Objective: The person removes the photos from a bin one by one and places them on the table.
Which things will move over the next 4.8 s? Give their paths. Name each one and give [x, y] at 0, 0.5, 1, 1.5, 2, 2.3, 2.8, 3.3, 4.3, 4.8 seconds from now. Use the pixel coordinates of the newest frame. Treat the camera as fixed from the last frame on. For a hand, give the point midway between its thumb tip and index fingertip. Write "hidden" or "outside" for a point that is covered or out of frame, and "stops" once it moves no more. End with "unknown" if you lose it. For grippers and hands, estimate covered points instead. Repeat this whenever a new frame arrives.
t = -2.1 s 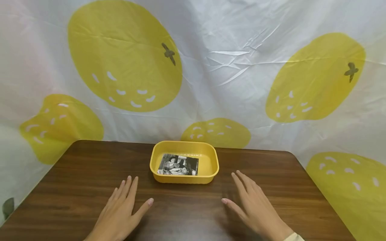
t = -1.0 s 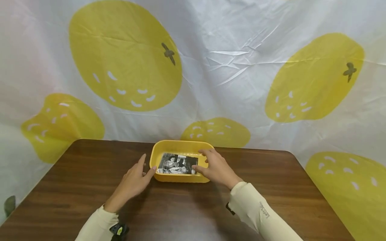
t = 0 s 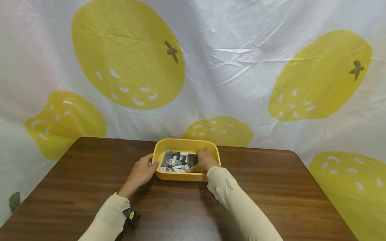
black-and-white photo of a bedside scene: [180, 163] [181, 160] [182, 156] [190, 156] [186, 189] [184, 203] [184, 207] stops
right hand: [194, 162] [198, 155] [198, 147] [208, 148] [204, 176] [202, 189] [202, 194] [202, 195] [196, 158] [193, 162]

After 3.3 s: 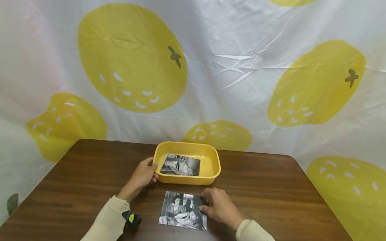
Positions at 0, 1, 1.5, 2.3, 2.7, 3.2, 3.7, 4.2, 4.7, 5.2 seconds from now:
black-and-white photo of a woman in a white gown: [182, 166] [182, 166] [184, 166] [184, 164] [190, 162] [202, 161] [218, 180] [233, 205] [235, 215] [236, 216]
right hand: [202, 198] [196, 161] [193, 165] [197, 158] [201, 151] [213, 150] [229, 163] [241, 184] [244, 196] [245, 199]

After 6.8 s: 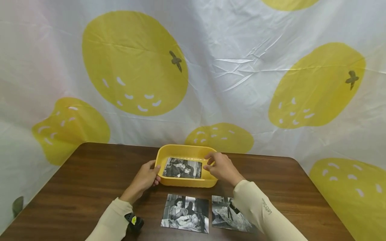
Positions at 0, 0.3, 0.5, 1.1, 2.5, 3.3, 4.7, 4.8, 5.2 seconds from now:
black-and-white photo of a couple in dark clothes: [183, 168] [183, 168] [183, 168] [182, 168] [185, 166] [197, 161] [270, 202] [274, 207] [282, 219]
right hand: [205, 161] [198, 161] [195, 163] [193, 173] [200, 154] [212, 150] [279, 187] [282, 191] [287, 203]

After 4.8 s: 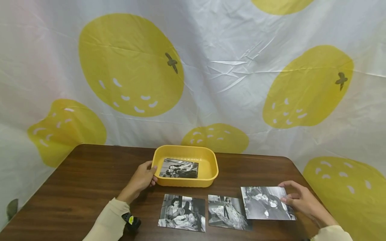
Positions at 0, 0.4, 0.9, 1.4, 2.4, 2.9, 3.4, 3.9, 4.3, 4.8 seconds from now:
black-and-white photo of a couple in dark clothes: [267, 203] [275, 215] [275, 215] [274, 216] [266, 208] stops
right hand: [277, 189] [282, 201] [282, 202] [282, 203] [252, 175] [223, 159] [205, 158] [193, 163] [190, 165] [193, 167]

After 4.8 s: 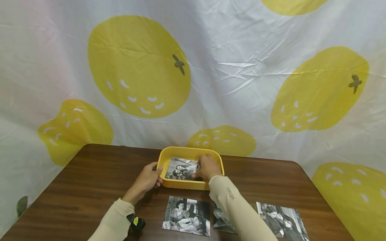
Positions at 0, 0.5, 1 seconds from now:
black-and-white photo of an embracing couple: [183, 169] [186, 167] [196, 158]
right hand: [198, 170] [203, 162] [212, 155]

